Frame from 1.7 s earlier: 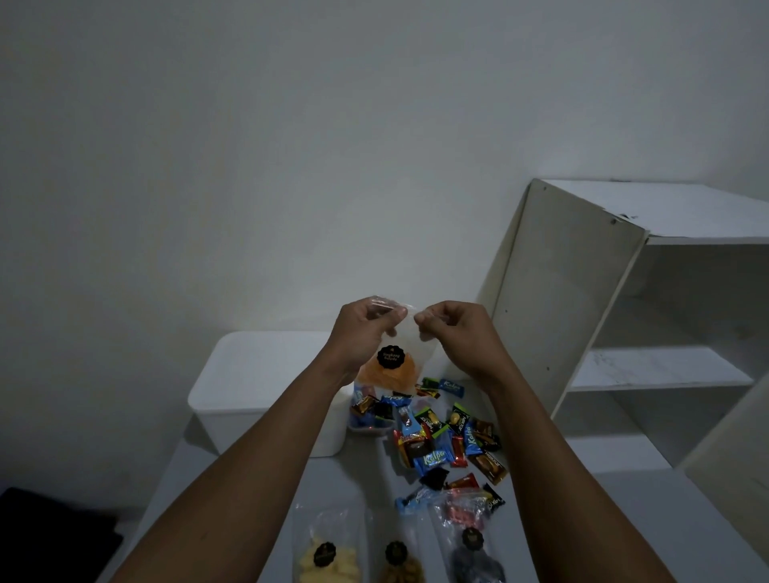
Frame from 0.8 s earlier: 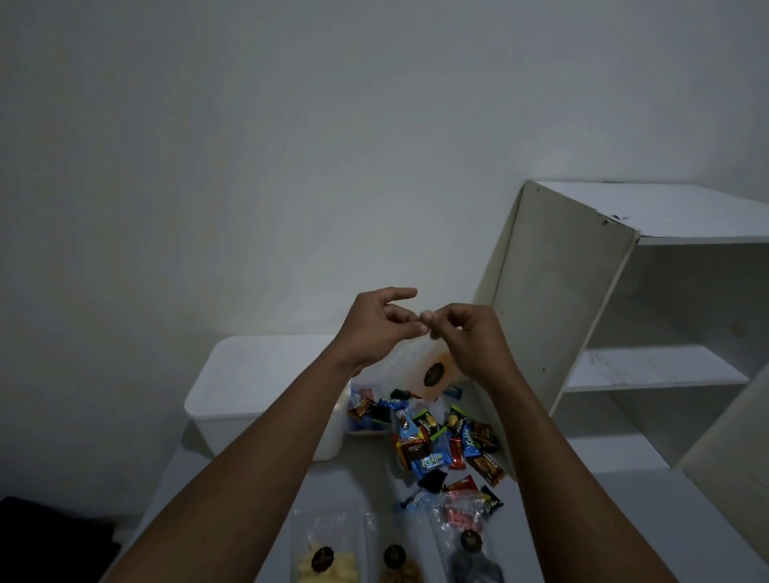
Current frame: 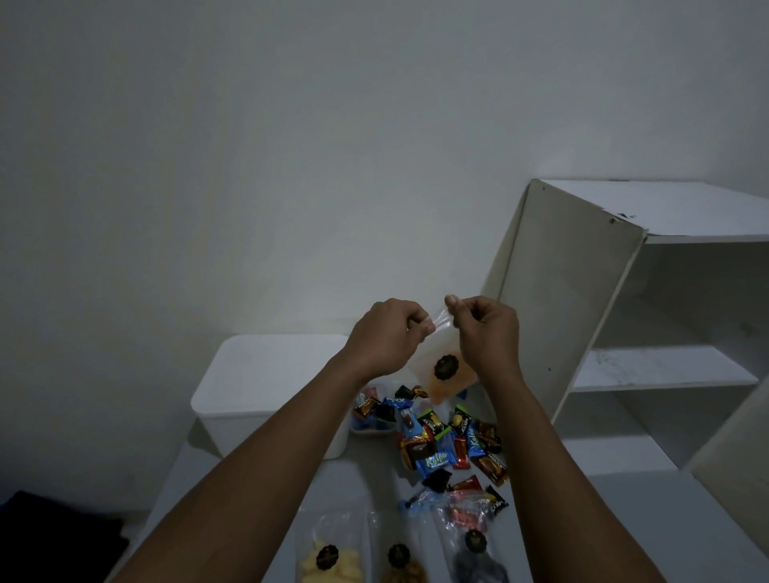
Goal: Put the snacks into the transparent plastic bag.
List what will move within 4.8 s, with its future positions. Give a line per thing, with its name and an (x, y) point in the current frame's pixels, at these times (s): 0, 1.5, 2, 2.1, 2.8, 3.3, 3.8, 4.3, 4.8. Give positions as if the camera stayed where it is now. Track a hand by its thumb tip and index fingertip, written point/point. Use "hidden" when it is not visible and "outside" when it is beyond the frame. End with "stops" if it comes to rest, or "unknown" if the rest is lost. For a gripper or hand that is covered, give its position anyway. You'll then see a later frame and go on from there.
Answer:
clear bag of orange snacks: (446, 367) (407, 359) (387, 353) (385, 354) (410, 363) (409, 379) (415, 391) (416, 389) (418, 377)
left hand: (432, 319)/(431, 326) (418, 293)/(411, 311) (385, 284)/(377, 305) (387, 286)/(378, 306) (420, 319)/(408, 306) (420, 338)/(419, 322) (415, 341)/(415, 323) (414, 343)/(417, 326) (411, 355)/(413, 337)
right hand: (449, 294)/(450, 320) (416, 302)/(417, 320) (434, 312)/(439, 330) (431, 318)/(436, 335) (420, 331)/(417, 348) (425, 319)/(422, 337) (421, 321)/(416, 341) (415, 320)/(413, 338) (423, 321)/(420, 341)

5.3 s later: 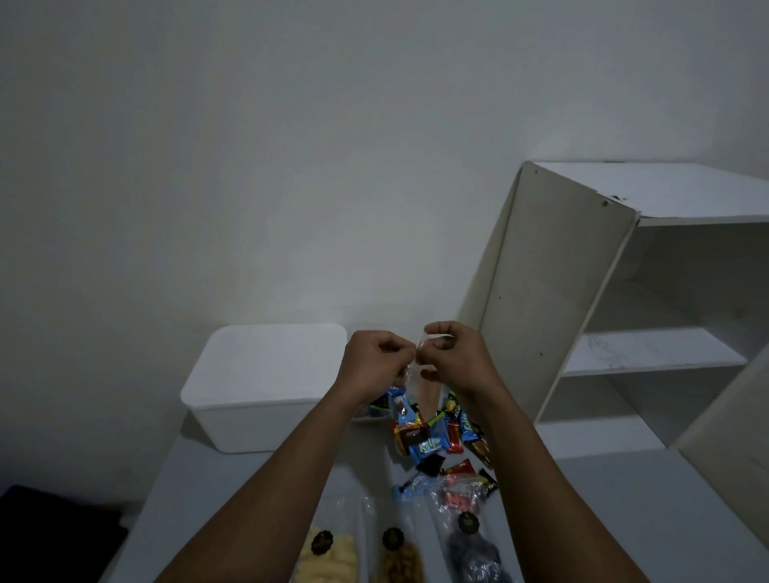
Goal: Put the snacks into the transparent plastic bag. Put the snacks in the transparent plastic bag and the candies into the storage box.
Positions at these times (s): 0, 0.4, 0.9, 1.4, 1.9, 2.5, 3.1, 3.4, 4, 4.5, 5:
clear bag of orange snacks: (425, 383) (432, 428) (508, 475) (534, 539) stops
white storage box lid: (267, 363) (267, 363) (267, 363) (267, 363) (267, 363) (267, 363) (272, 363) (271, 354) (271, 348) (242, 321) (166, 485)
left hand: (408, 351)/(416, 351) (437, 377)/(431, 359) (499, 454)/(487, 448) (551, 559)/(532, 533) (520, 510)/(505, 483) (340, 407)/(314, 373) (328, 397)/(315, 371) (322, 372)/(311, 350) (286, 355)/(260, 340) (214, 369)/(156, 349) (132, 548)/(58, 522)
right hand: (421, 350)/(424, 331) (448, 407)/(444, 386) (530, 483)/(526, 467) (551, 536)/(552, 513) (531, 492)/(523, 474) (355, 423)/(359, 392) (315, 411)/(337, 382) (320, 416)/(335, 387) (320, 361)/(328, 350) (302, 356)/(318, 330) (244, 507)/(263, 493)

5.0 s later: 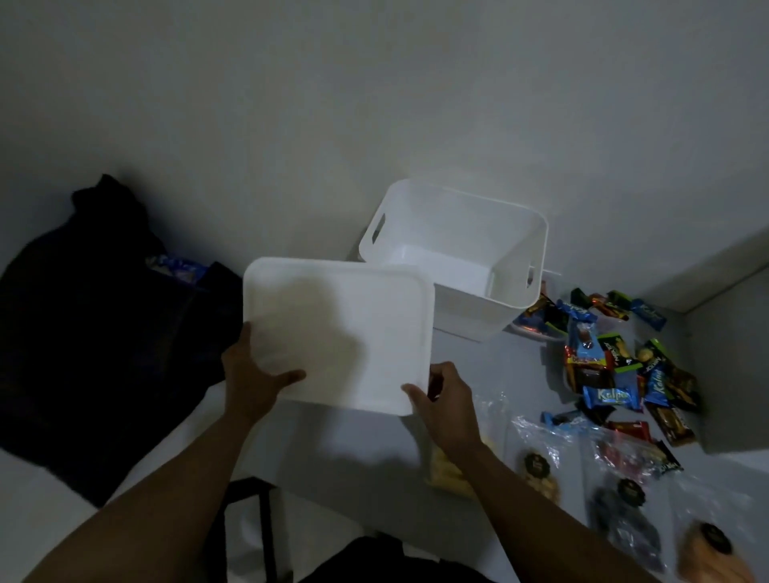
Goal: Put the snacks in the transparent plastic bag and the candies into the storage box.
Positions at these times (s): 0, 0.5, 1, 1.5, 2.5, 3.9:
clear bag of yellow snack sticks: (451, 470) (451, 470) (451, 470) (451, 470) (506, 425) (473, 247)
clear bag of brown snacks: (537, 471) (537, 471) (537, 471) (537, 471) (557, 456) (503, 254)
white storage box lid: (339, 334) (361, 377) (369, 375) (383, 377) stops
left hand: (308, 374)/(255, 328) (321, 403)/(291, 364) (349, 412)/(330, 372) (435, 400)/(417, 372) (526, 451)/(502, 389) (472, 210)/(462, 221)
right hand: (406, 385)/(425, 378) (420, 421)/(437, 416) (424, 434)/(436, 414) (488, 420)/(496, 403) (560, 449)/(579, 438) (524, 229)/(521, 228)

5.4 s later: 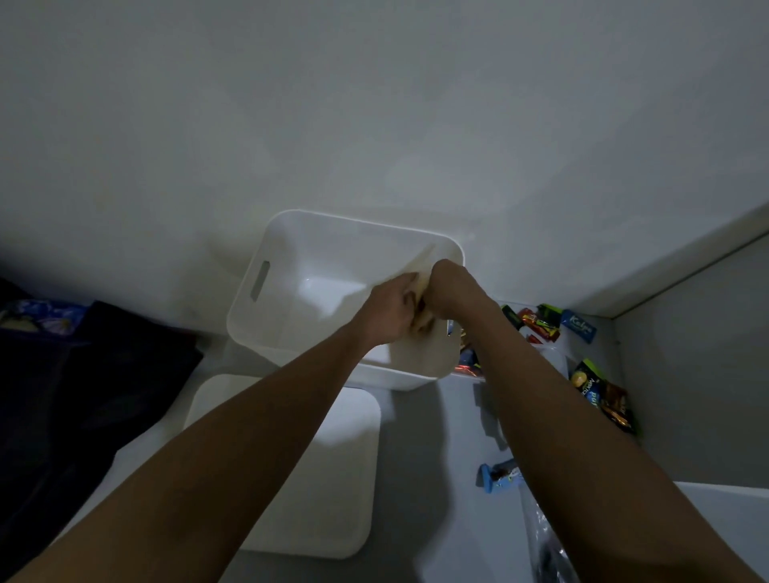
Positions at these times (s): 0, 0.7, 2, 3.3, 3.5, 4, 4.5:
clear bag of orange snacks: hidden hidden outside (581, 408) (475, 341) (402, 335) (399, 345)
clear bag of yellow snack sticks: (415, 286) (427, 296) (413, 295) stops
clear bag of brown snacks: (424, 317) (440, 330) hidden hidden hidden hidden hidden
clear bag of dark snacks: hidden hidden (577, 567) (470, 397) (401, 351) (358, 327) (352, 341)
left hand: (409, 291)/(415, 273) (432, 323)/(428, 282) outside/(559, 531) (450, 365)/(381, 314) (376, 299)/(351, 235) (334, 237)/(325, 235) (352, 297)/(344, 303)
right hand: (429, 299)/(434, 296) (468, 284)/(463, 269) outside/(690, 572) (604, 330)/(661, 273) (508, 278)/(529, 236) (413, 290)/(412, 278) (414, 333)/(417, 324)

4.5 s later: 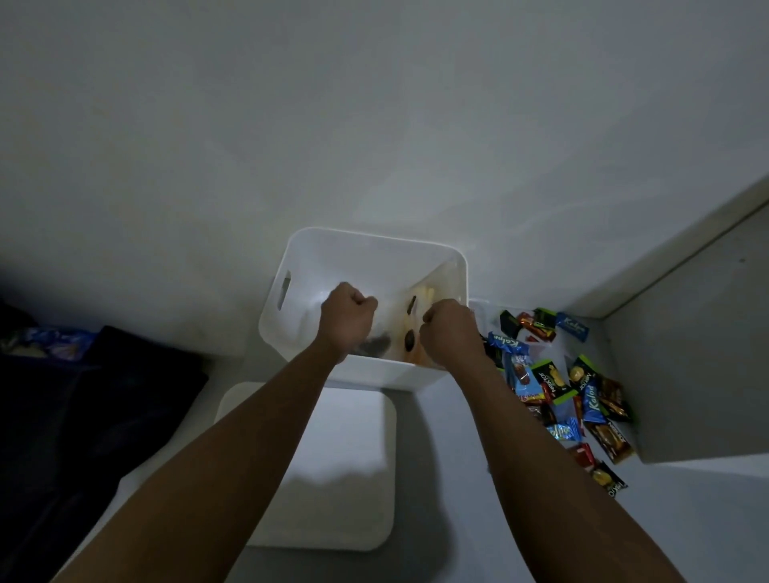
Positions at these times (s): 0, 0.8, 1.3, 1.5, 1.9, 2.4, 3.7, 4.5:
clear bag of orange snacks: (416, 341) (421, 354) (425, 346) (428, 348) (433, 346) hidden hidden hidden
clear bag of dark snacks: (371, 341) (397, 349) (413, 347) stops
clear container of light blue candies: (541, 397) (541, 397) (541, 397) (541, 397) (541, 397) (541, 397) (589, 346) (625, 329)
clear container of blue and red candies: (475, 339) (475, 339) (475, 339) (475, 339) (475, 339) (475, 339) (477, 333) (518, 341)
left hand: (371, 301)/(364, 307) (399, 337)/(394, 343) (418, 310)/(414, 309) (413, 313)/(427, 297) (418, 318)/(419, 300) (504, 273)/(487, 258) (487, 365)/(455, 359) (502, 377)/(494, 368)
right hand: (428, 331)/(430, 324) (413, 326)/(433, 330) (427, 323)/(436, 302) (430, 333)/(433, 322) (448, 318)/(447, 304) (533, 340)/(535, 331) (598, 370)/(608, 367) (641, 355)/(651, 359)

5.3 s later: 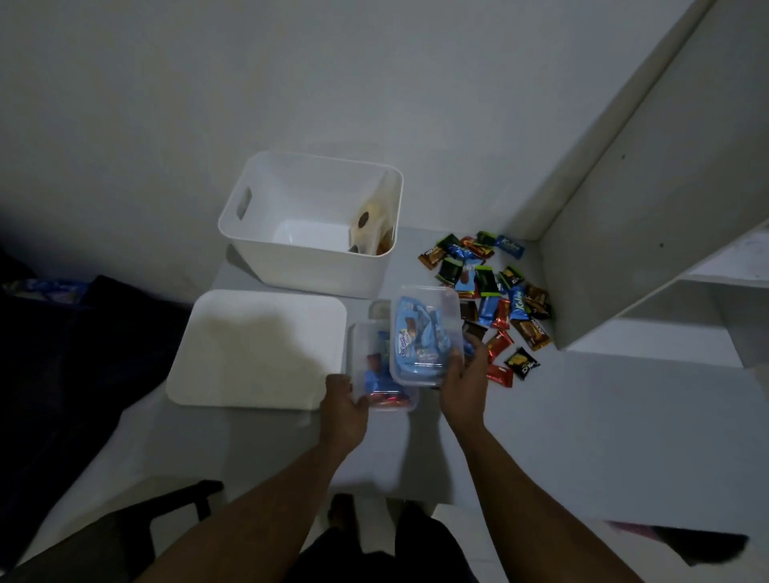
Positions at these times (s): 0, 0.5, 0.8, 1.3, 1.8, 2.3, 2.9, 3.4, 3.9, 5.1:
clear container of light blue candies: (424, 335) (382, 366) (381, 362) (380, 361) (435, 310) (363, 115) (291, 156) (291, 203) (286, 226) (280, 227)
clear container of blue and red candies: (381, 368) (376, 384) (379, 376) (379, 374) (432, 323) (370, 148) (296, 190) (292, 233) (289, 248) (282, 246)
left hand: (365, 399)/(354, 384) (373, 386)/(357, 348) (367, 379)/(352, 344) (378, 402)/(357, 343) (426, 358)/(412, 285) (353, 184)/(302, 72) (286, 191)/(254, 120) (281, 230)/(266, 171) (281, 253)/(272, 204) (277, 246)/(281, 220)
right hand: (457, 351)/(465, 336) (423, 370)/(429, 351) (417, 379)/(425, 360) (404, 378)/(419, 352) (451, 332)/(480, 303) (392, 140)/(434, 90) (303, 166)/(335, 137) (292, 237)/(328, 196) (277, 234)/(315, 207) (284, 246)/(315, 197)

